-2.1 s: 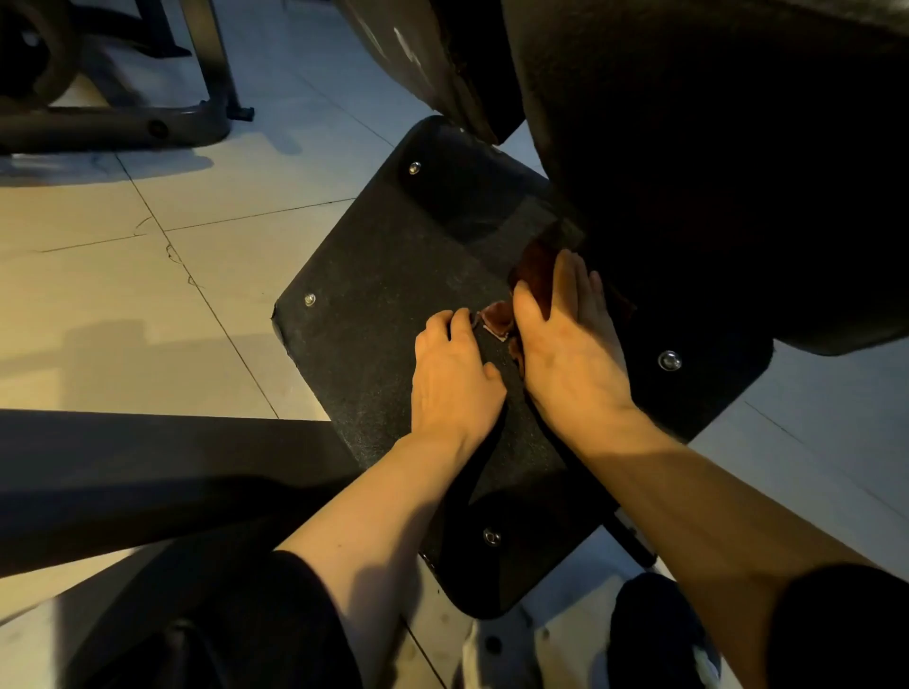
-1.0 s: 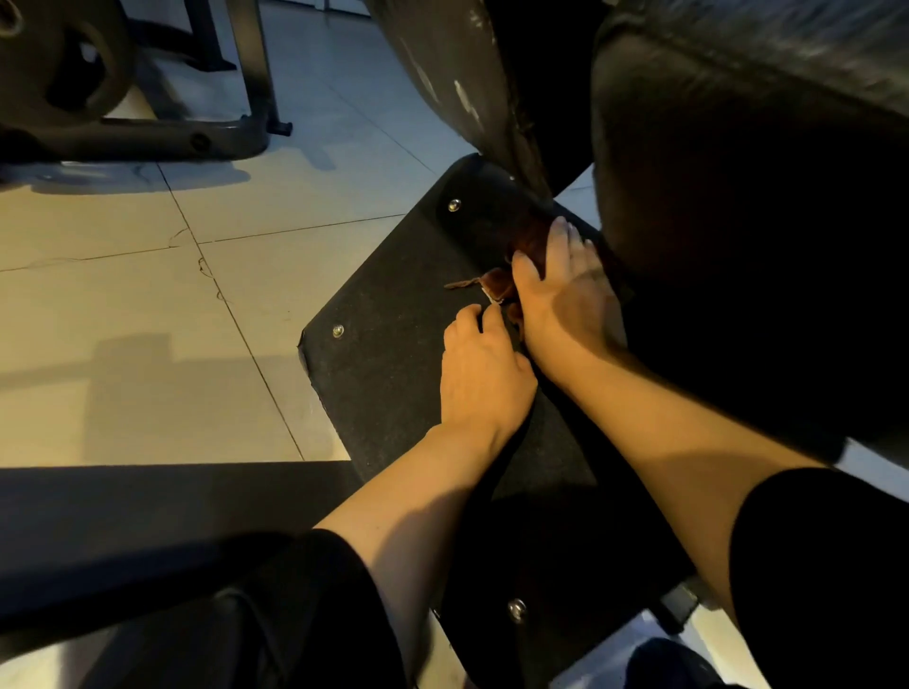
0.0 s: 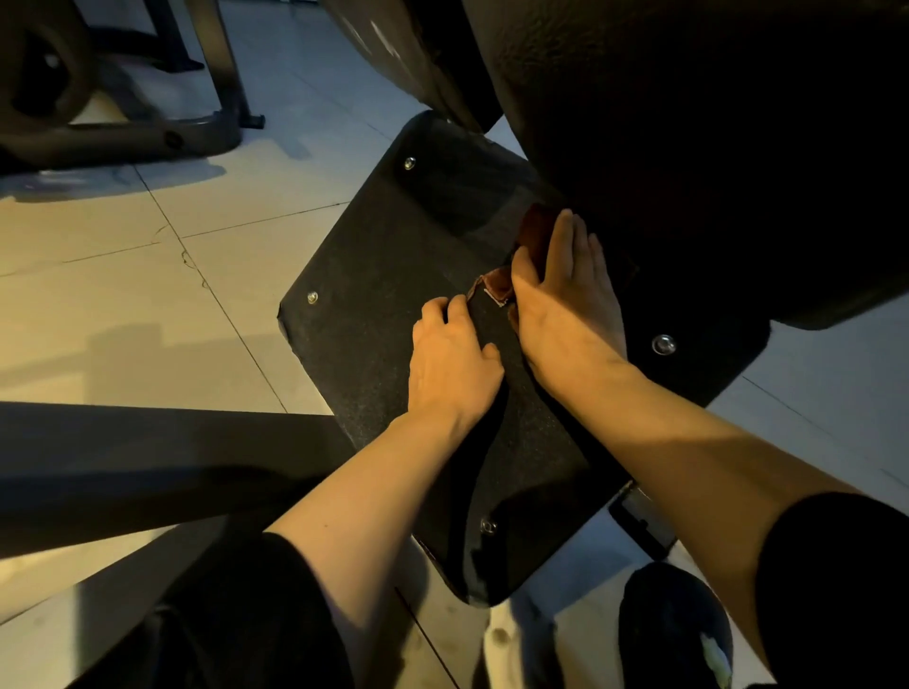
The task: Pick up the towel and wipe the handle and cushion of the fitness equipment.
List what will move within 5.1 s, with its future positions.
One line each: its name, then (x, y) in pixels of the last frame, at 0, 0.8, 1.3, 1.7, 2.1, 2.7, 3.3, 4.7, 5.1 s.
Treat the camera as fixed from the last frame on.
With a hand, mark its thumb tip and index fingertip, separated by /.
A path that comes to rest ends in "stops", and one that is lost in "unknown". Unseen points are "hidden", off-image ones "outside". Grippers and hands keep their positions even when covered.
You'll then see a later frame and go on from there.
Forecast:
dark reddish-brown towel: (547, 259) (446, 203) (490, 219) (566, 278) (538, 267) (445, 212) (514, 232) (425, 202) (473, 206)
left hand: (489, 338)/(457, 285) (419, 283)/(398, 253) (457, 295)/(434, 261) (509, 351)/(477, 302) (482, 344)/(452, 297) (413, 291)/(392, 256) (482, 319)/(451, 272) (398, 258)/(385, 236) (439, 267)/(422, 232)
right hand: (522, 295)/(525, 228) (429, 234)/(418, 192) (469, 240)/(468, 200) (547, 320)/(543, 251) (522, 308)/(518, 249) (428, 246)/(419, 199) (495, 248)/(503, 191) (407, 244)/(399, 195) (461, 235)/(453, 186)

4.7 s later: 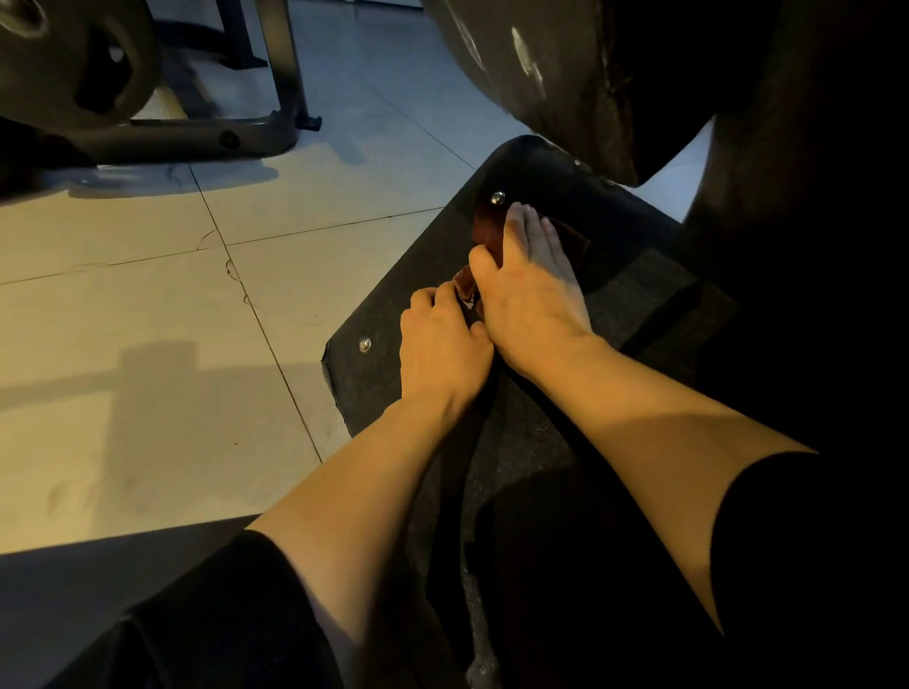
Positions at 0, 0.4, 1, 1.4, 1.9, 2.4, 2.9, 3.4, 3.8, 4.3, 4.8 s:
dark reddish-brown towel: (514, 249) (581, 264) (753, 420) (715, 413) (597, 305) (506, 252) (609, 273) (718, 384) (639, 316) (537, 227) (579, 260)
left hand: (476, 315)/(459, 284) (531, 338)/(511, 288) (659, 507)/(625, 416) (596, 494)/(561, 414) (514, 388)/(482, 328) (468, 347)/(438, 299) (557, 376)/(518, 317) (597, 454)/(555, 385) (557, 405)/(519, 342) (488, 320)/(458, 278) (542, 356)/(511, 307)
right hand: (486, 297)/(483, 238) (561, 298)/(558, 236) (730, 501)/(754, 434) (679, 459)/(690, 396) (559, 355)/(561, 285) (486, 293)/(484, 245) (592, 317)/(605, 247) (685, 441)/(695, 352) (614, 365)/(624, 291) (514, 273)/(513, 206) (553, 306)/(548, 236)

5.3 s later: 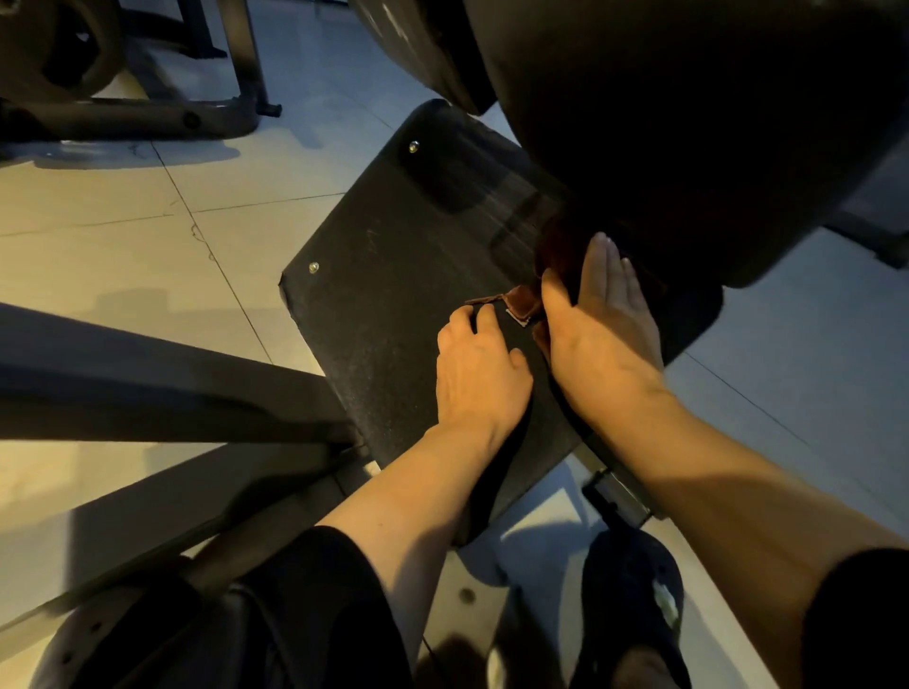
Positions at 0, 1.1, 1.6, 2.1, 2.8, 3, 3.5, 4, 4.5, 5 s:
dark reddish-brown towel: (571, 277) (436, 181) (438, 177) (548, 259) (511, 232) (483, 209) (427, 174) (501, 220) (504, 327) (445, 247)
left hand: (514, 347)/(486, 300) (404, 246)/(382, 214) (422, 241)/(404, 216) (503, 330)/(479, 289) (460, 305)/(433, 268) (438, 282)/(413, 249) (408, 254)/(382, 233) (461, 313)/(433, 275) (506, 338)/(501, 305) (511, 251)/(500, 206)
right hand: (553, 318)/(553, 262) (413, 228)/(415, 173) (432, 214)/(427, 167) (534, 294)/(538, 243) (492, 267)/(498, 216) (461, 244)/(457, 188) (413, 205)/(411, 169) (488, 261)/(493, 206) (496, 362)/(495, 302) (544, 309)/(548, 257)

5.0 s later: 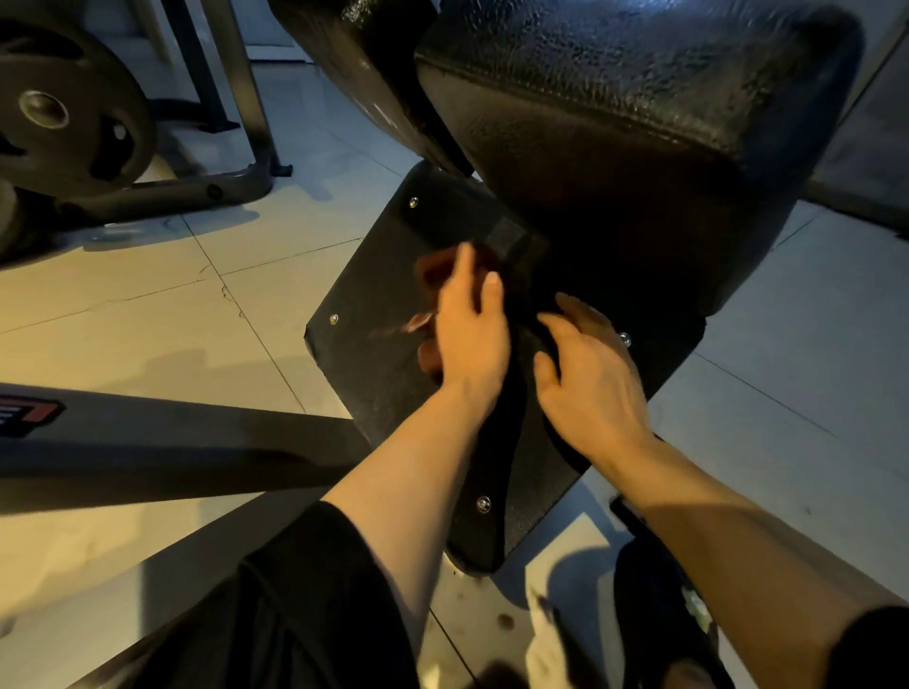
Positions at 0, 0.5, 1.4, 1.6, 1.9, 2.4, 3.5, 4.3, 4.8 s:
dark reddish-brown towel: (447, 298) (490, 271) (422, 259) (478, 237) (470, 230) (440, 206) (457, 257) (440, 259) (521, 289)
left hand: (506, 296)/(493, 256) (526, 311)/(541, 261) (461, 272)/(462, 230) (474, 265)/(485, 223) (481, 267)/(493, 226) (463, 230)/(458, 189) (479, 278)/(483, 249) (465, 273)/(462, 238) (551, 333)/(562, 289)
right hand: (542, 345)/(541, 297) (532, 329)/(544, 281) (510, 334)/(521, 279) (507, 318)/(524, 274) (498, 304)/(520, 267) (490, 302)/(511, 253) (509, 313)/(521, 288) (490, 341)/(497, 298) (584, 375)/(605, 323)

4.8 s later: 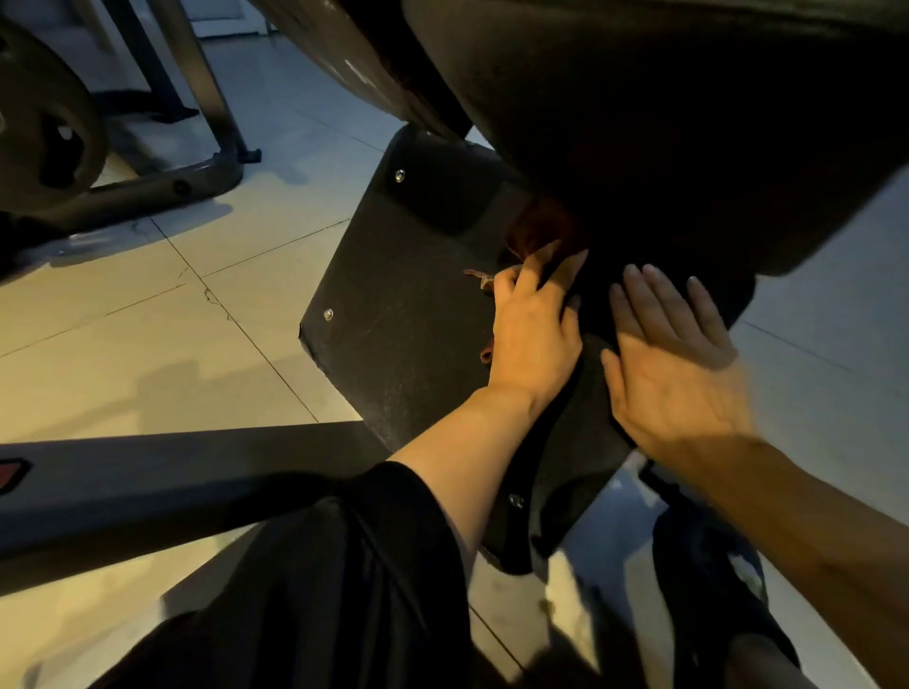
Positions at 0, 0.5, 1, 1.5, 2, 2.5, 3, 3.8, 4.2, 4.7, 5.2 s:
dark reddish-brown towel: (533, 260) (525, 395) (433, 330) (347, 302) (407, 367) (522, 412) (466, 399) (377, 332) (362, 332) (417, 375) (508, 423)
left hand: (571, 306)/(579, 255) (555, 432)/(549, 375) (457, 353)/(449, 312) (368, 306)/(352, 276) (445, 382)/(429, 339) (548, 450)/(539, 393) (461, 447)/(428, 376) (372, 392)/(343, 367) (383, 379)/(326, 348) (429, 449)/(385, 394) (485, 495)/(463, 424)
right hand: (614, 349)/(631, 288) (588, 448)/(588, 369) (477, 368)/(474, 308) (427, 331)/(418, 274) (488, 394)/(477, 332) (591, 443)/(577, 372) (495, 406)/(478, 370) (377, 353)/(358, 329) (356, 365)/(333, 336) (416, 409)/(390, 378) (522, 455)/(491, 403)

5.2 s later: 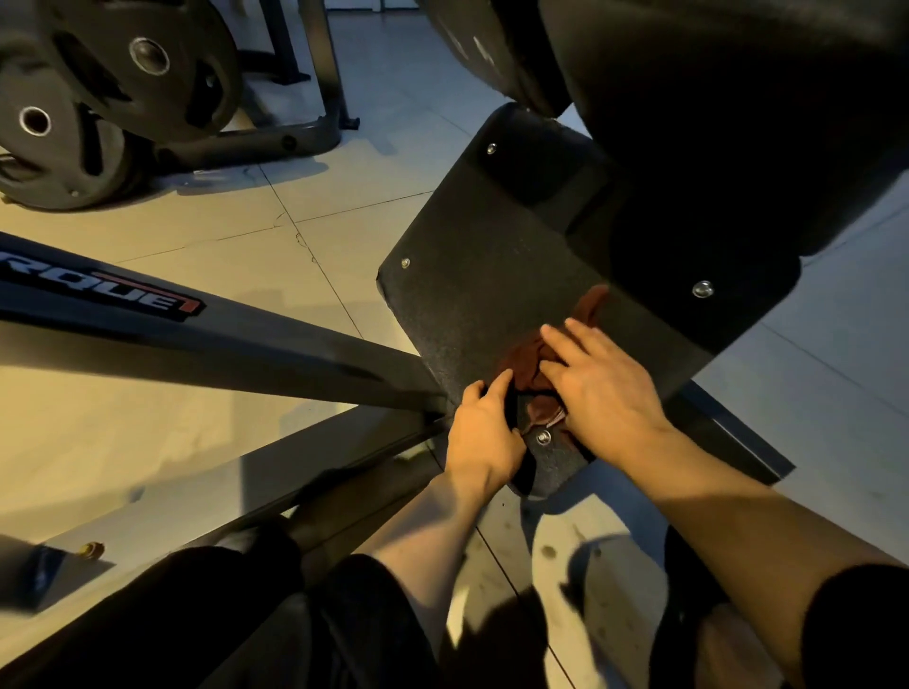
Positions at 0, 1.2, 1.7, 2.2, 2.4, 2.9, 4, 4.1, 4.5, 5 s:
dark reddish-brown towel: (550, 369) hidden hidden hidden outside outside outside outside outside outside

